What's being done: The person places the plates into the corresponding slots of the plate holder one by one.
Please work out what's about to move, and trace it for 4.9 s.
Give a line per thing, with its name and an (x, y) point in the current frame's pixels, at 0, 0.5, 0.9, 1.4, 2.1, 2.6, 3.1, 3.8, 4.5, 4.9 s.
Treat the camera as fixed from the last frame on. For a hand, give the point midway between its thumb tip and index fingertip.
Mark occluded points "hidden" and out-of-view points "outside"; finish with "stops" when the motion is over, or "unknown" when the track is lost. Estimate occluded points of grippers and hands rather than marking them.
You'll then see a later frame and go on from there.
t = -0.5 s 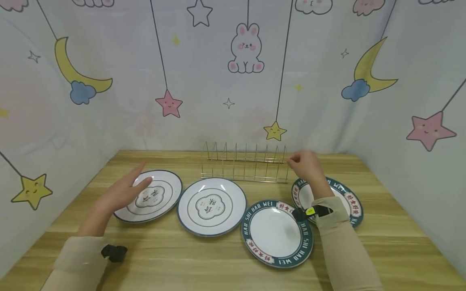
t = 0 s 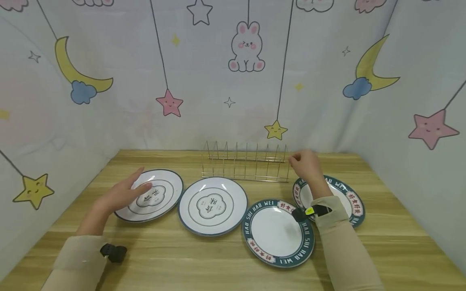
white plate with thin blue rim: (149, 196) (149, 196) (149, 196) (149, 195) (149, 195) (150, 194) (154, 190) (150, 181) (156, 154) (165, 148)
left hand: (146, 175) (151, 183) (144, 186) (135, 189) (133, 191) (129, 190) (130, 181) (124, 170) (125, 149) (135, 145)

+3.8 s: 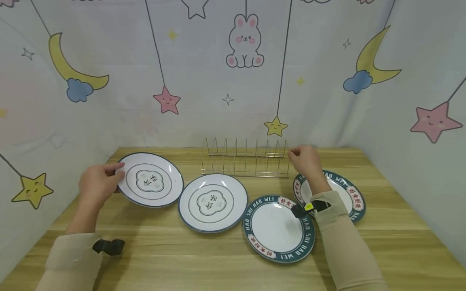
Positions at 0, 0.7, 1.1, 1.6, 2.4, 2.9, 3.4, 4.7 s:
white plate with thin blue rim: (149, 179) (154, 152) (163, 146) (176, 141) (185, 138) (191, 136) (196, 136) (207, 143)
left hand: (123, 168) (123, 147) (133, 143) (151, 136) (165, 133) (175, 134) (183, 135) (201, 136)

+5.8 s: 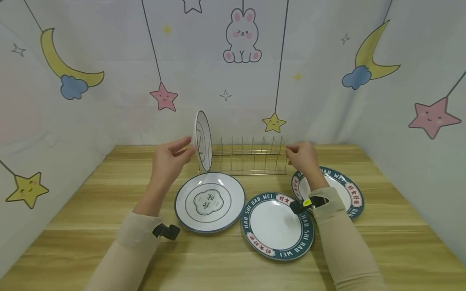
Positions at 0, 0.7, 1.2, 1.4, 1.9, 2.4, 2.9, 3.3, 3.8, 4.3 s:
left hand: (190, 143) (182, 158) (178, 167) (176, 171) (177, 176) (179, 184) (183, 189) (185, 191) (183, 191) (180, 190)

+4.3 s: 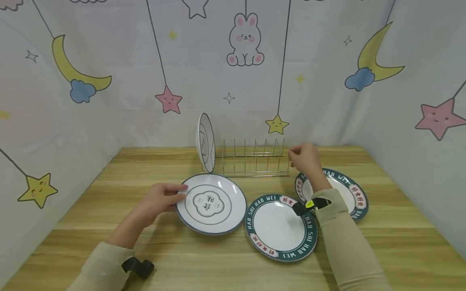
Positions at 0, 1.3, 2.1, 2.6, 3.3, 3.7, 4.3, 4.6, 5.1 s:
white plate with thin blue rim: (210, 204) (208, 195) (202, 170) (203, 156) (202, 143) (198, 137) (199, 135) stops
left hand: (185, 191) (179, 179) (172, 163) (173, 152) (175, 143) (174, 137) (173, 127) (175, 126) (181, 125)

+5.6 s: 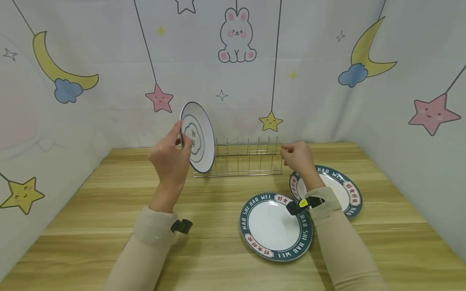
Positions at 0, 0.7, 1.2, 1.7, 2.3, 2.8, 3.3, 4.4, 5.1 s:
white plate with thin blue rim: (197, 137) (205, 140) stops
left hand: (179, 127) (194, 133) (199, 136) (199, 142) (200, 146) (215, 160) (231, 173) (245, 194) (250, 202)

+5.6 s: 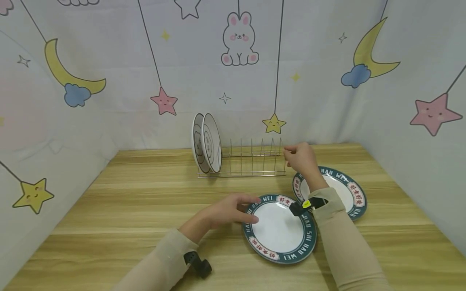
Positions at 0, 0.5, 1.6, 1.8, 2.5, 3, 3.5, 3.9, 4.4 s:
plate with teal lettered rim: (280, 228) (277, 229) (268, 226) (266, 225) (255, 206) (250, 192) (242, 169) (236, 158) (223, 141)
left hand: (256, 208) (253, 207) (245, 201) (244, 200) (233, 182) (225, 172) (215, 157) (210, 151) (200, 141)

